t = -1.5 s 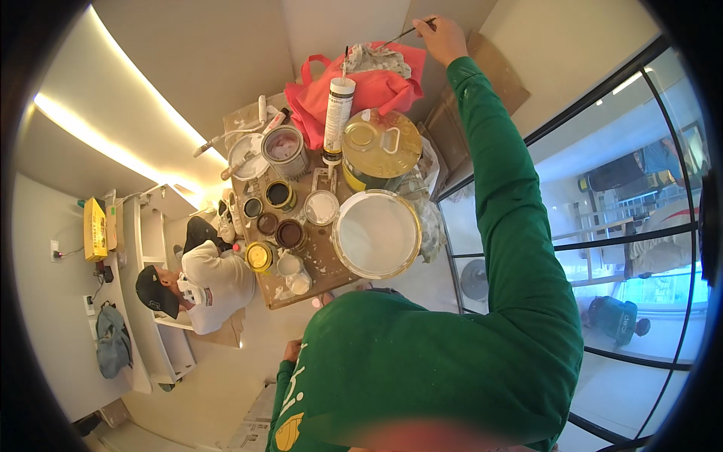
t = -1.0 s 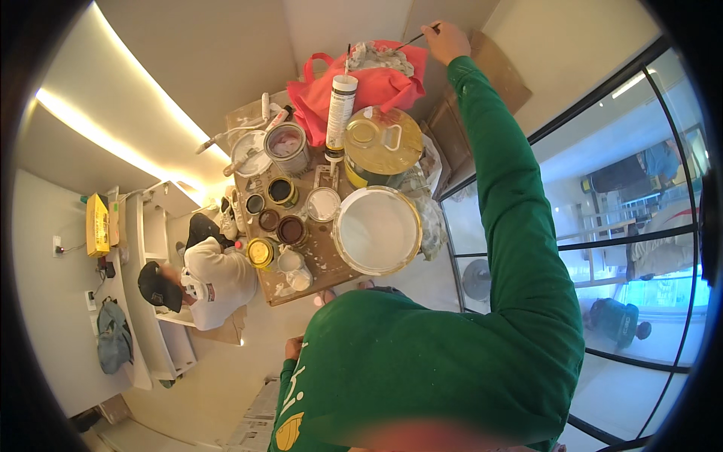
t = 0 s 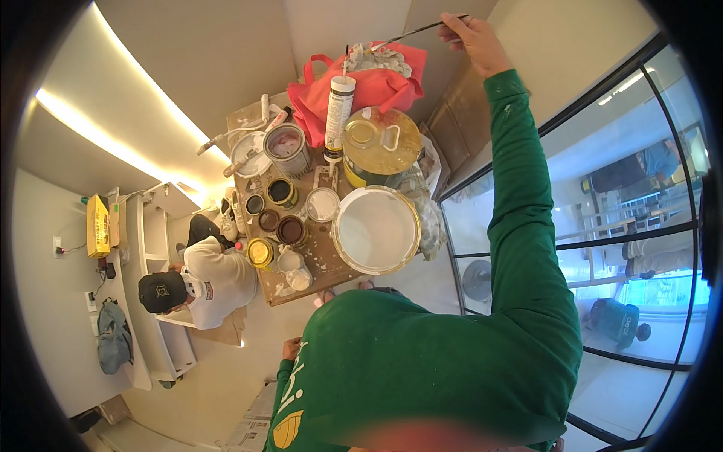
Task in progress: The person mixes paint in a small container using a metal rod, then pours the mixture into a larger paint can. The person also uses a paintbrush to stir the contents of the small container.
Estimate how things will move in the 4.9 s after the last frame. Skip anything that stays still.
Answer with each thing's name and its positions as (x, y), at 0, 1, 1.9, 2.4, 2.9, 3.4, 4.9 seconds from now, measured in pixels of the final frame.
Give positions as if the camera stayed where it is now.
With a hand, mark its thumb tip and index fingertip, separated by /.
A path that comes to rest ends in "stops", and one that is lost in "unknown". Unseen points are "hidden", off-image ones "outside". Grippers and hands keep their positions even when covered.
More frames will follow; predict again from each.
thin black-handled paintbrush: (419, 29) (361, 65) (358, 71) (354, 76) (357, 63) (373, 57) (431, 45)
left hand: (305, 338)/(305, 337) (310, 336)/(311, 338) (297, 340)/(297, 344) (277, 333)/(277, 335) (279, 337)/(280, 338) (251, 318)/(252, 319) (268, 331)/(269, 336)
right hand: (446, 17)/(441, 26) (360, 48)/(368, 49) (447, 105)/(444, 96) (416, 113)/(417, 100) (351, 56)/(364, 61) (389, 42)/(394, 49) (453, 37)/(446, 42)

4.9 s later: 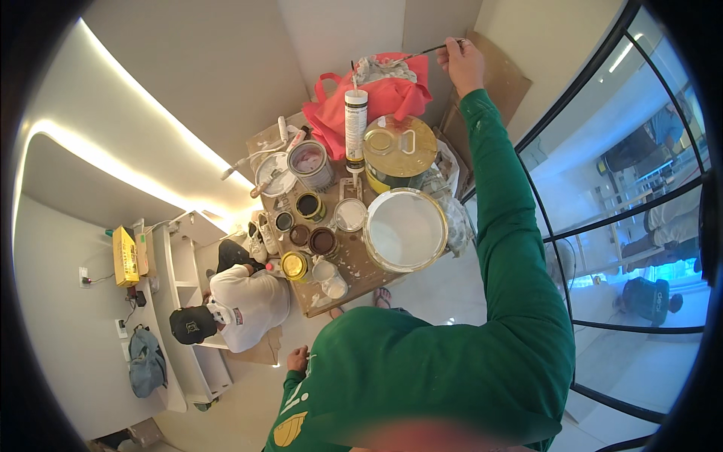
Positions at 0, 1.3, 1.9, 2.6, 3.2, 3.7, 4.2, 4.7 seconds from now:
thin black-handled paintbrush: (430, 50) (426, 53) (531, 58) (346, 296) (337, 271) (341, 268) stops
left hand: (305, 345)/(306, 350) (311, 349)/(312, 352) (310, 360)/(312, 345) (275, 341)/(280, 341) (277, 344)/(282, 345) (277, 340)/(281, 340) (277, 339)/(280, 338) unknown
right hand: (448, 39)/(443, 44) (430, 41)/(431, 42) (559, 66)/(559, 67) (393, 288)/(395, 276) (350, 263)/(358, 260) (349, 262)/(356, 257) (351, 262)/(357, 259) (361, 259)/(365, 258)

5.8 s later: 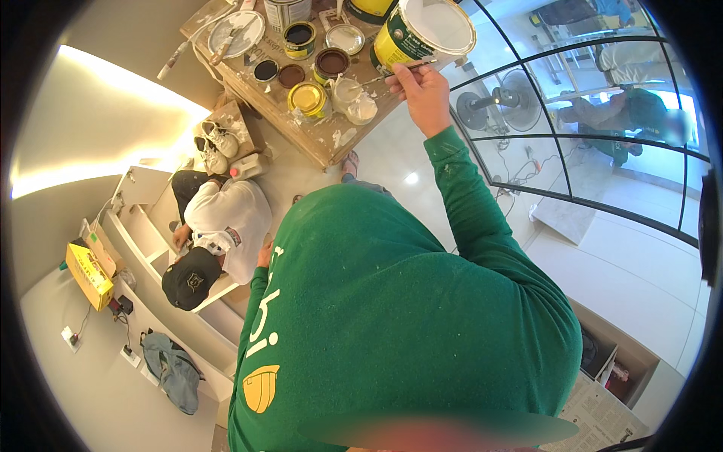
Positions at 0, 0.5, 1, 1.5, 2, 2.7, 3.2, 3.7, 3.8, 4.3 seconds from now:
right hand: (395, 67)/(394, 71) (395, 58)/(396, 63) (405, 58)/(405, 63) (409, 63)/(406, 65) (385, 70)/(385, 67) (412, 62)/(408, 63) (385, 66)/(385, 65) (412, 62)/(409, 64) (411, 61)/(407, 63) (418, 63)/(412, 71)

